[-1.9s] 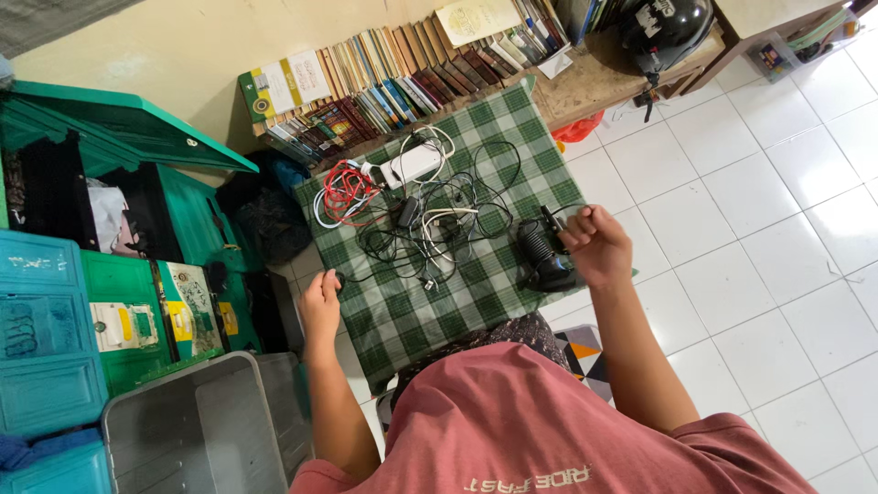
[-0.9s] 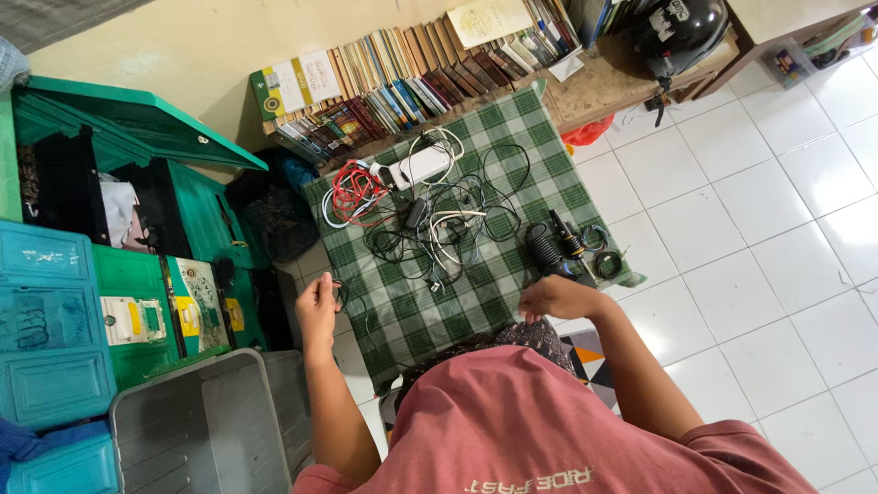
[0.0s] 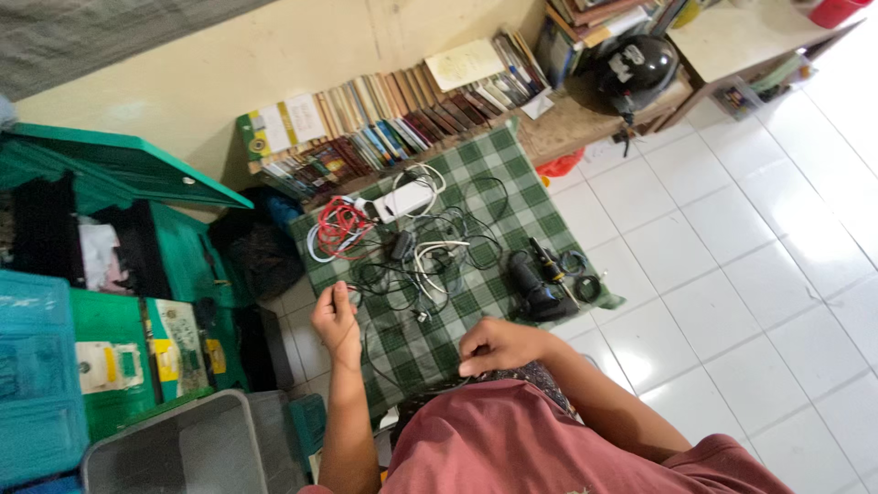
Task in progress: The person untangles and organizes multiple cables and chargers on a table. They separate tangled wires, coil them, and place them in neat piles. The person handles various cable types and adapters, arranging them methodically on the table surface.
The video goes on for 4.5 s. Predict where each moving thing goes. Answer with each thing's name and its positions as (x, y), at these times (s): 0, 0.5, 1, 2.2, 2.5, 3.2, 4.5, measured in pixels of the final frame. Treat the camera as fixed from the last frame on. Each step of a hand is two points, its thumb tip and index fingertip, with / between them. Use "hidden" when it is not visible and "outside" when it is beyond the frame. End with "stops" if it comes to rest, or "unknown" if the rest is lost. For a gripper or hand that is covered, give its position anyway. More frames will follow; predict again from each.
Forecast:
thin black USB cable: (354, 298) (395, 296) (423, 313) (284, 274) (294, 259) (464, 274) (401, 277)
left hand: (339, 284)/(348, 286) (394, 291)/(397, 291) (442, 316)/(431, 320) (231, 279)/(268, 290) (242, 266)/(280, 280) (451, 261)/(458, 272) (390, 256)/(395, 271)
right hand: (465, 370)/(477, 371) (589, 248)/(583, 266) (589, 169)/(576, 184) (505, 320)/(505, 327) (519, 315)/(522, 324) (478, 259)/(469, 253) (518, 295)/(513, 294)

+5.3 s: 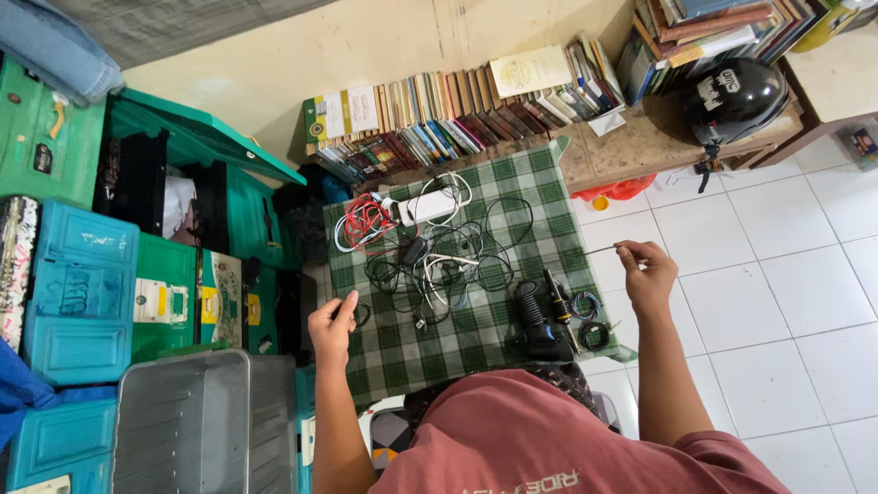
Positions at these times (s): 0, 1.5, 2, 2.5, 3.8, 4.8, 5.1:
thin black USB cable: (358, 313) (436, 308) (435, 305) (457, 312) stops
left hand: (355, 295)/(352, 318) (417, 295)/(426, 305) (414, 291)/(425, 301) (437, 297)/(447, 306) (444, 297)/(455, 308) (442, 292)/(453, 301) (439, 292)/(450, 303)
right hand: (619, 250)/(620, 245) (517, 253)/(514, 252) (519, 263)/(515, 265) (494, 278)/(490, 276) (476, 302)/(472, 301) (482, 309)/(462, 298) (464, 317)/(454, 304)

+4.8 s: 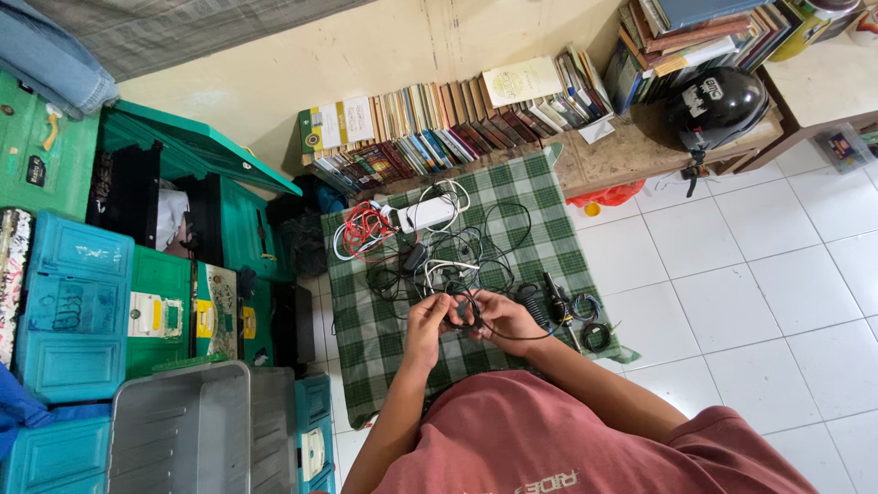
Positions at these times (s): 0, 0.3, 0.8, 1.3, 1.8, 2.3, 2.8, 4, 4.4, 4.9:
thin black USB cable: (464, 312) (462, 314) (461, 316) (461, 315) (437, 307) (365, 286) (350, 283) (413, 269) (418, 265) (443, 277)
left hand: (445, 296)/(455, 305) (442, 296)/(452, 307) (444, 297)/(453, 309) (446, 297)/(455, 310) (412, 289)/(425, 299) (338, 279)/(354, 284) (319, 281)/(334, 280) (388, 267)/(404, 272) (408, 271)/(424, 274) (422, 279)/(437, 286)
right hand: (486, 311)/(466, 301) (467, 320)/(457, 308) (471, 326)/(468, 317) (476, 312)/(472, 320) (470, 328)/(466, 332) (482, 360)/(484, 357) (481, 355)/(471, 339) (440, 309)/(435, 302) (449, 316)/(438, 302) (458, 294)/(451, 299)

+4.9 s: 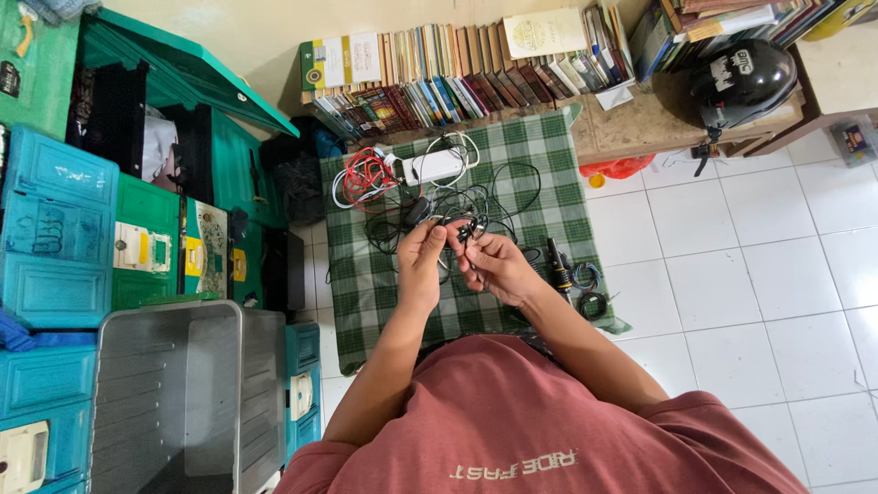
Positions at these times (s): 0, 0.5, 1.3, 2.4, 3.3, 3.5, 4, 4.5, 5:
thin black USB cable: (461, 228) (462, 233) (459, 233) (464, 245) (429, 246) (438, 248) (444, 235) (475, 262) (469, 291)
left hand: (440, 227)/(454, 236) (440, 234)/(455, 242) (441, 248)/(456, 253) (451, 240)/(458, 244) (401, 229)/(404, 250) (414, 230)/(416, 250) (414, 236)/(435, 219) (457, 256)/(470, 250) (483, 275)/(484, 279)
right hand: (474, 247)/(465, 252) (476, 238)/(475, 239) (482, 236)/(484, 241) (481, 238)/(486, 240) (513, 233)/(523, 235) (523, 217)/(533, 222) (536, 197)/(546, 202) (541, 198)/(552, 201) (519, 219)/(526, 213)

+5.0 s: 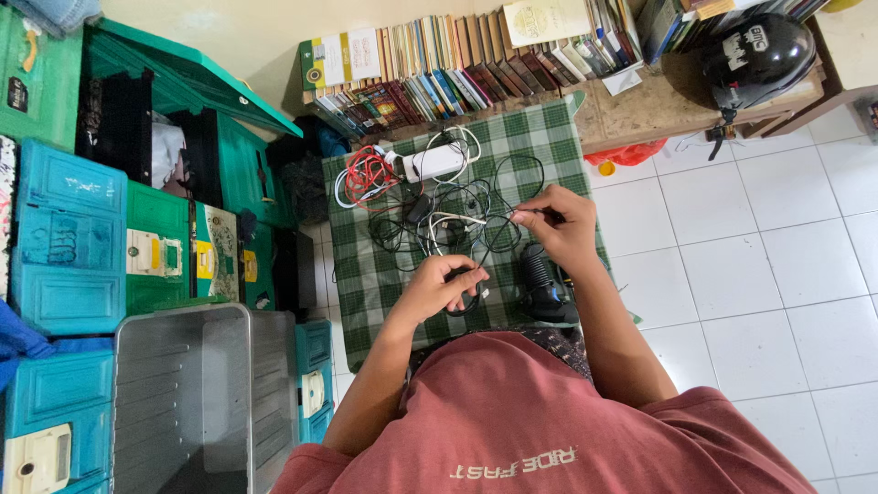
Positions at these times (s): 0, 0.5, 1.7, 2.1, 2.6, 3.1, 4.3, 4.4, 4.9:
thin black USB cable: (466, 290) (432, 270) (436, 266) (435, 274) (460, 281) (457, 278) (451, 269) (443, 266) (456, 268)
left hand: (481, 273)/(483, 277) (431, 254)/(432, 261) (418, 249)/(426, 248) (425, 248)/(434, 254) (452, 261)/(458, 266) (451, 260)/(455, 263) (440, 260)/(445, 262) (428, 252)/(431, 254) (444, 262)/(450, 259)
right hand: (513, 215)/(521, 209) (525, 243)/(530, 239) (541, 207)/(518, 222) (542, 211)/(533, 220) (479, 255)/(475, 249) (468, 261)/(458, 260) (465, 290)/(456, 251) (466, 285)/(458, 259) (461, 277)/(469, 274)

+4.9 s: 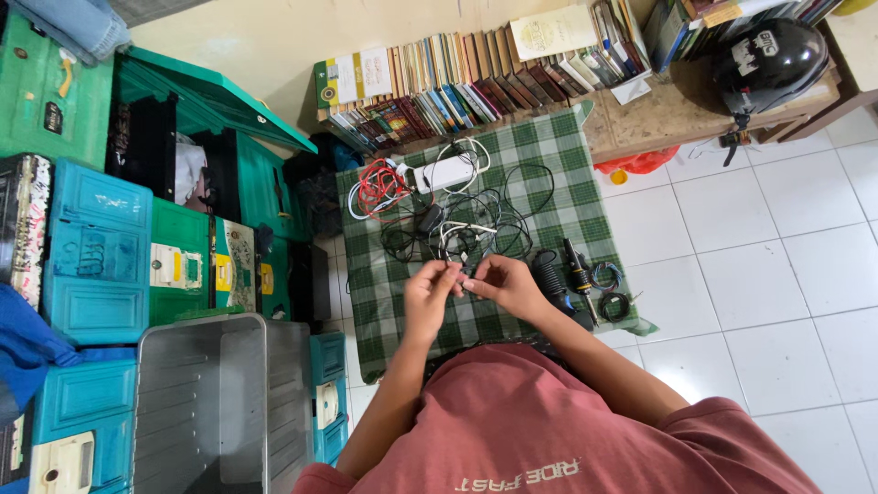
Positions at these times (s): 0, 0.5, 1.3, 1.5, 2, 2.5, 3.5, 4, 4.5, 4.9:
thin black USB cable: (465, 276) (475, 288) (461, 294) (428, 286) (393, 281) (385, 280) (493, 299) (487, 287) (483, 276) (477, 274)
left hand: (453, 270)/(459, 267) (458, 274)/(468, 274) (455, 276)/(463, 263) (416, 265)/(403, 229) (375, 263)/(366, 238) (362, 265)/(356, 243) (486, 296)/(498, 296) (479, 277)/(490, 278) (473, 262)/(483, 264) (467, 260)/(474, 264)
right hand: (469, 285)/(477, 281) (493, 260)/(498, 240) (511, 247)/(510, 244) (507, 256)/(506, 254) (493, 277)/(502, 281) (510, 270)/(512, 266) (495, 255)/(486, 263) (494, 262)/(493, 260) (494, 261)/(487, 260) (483, 272)/(482, 266)

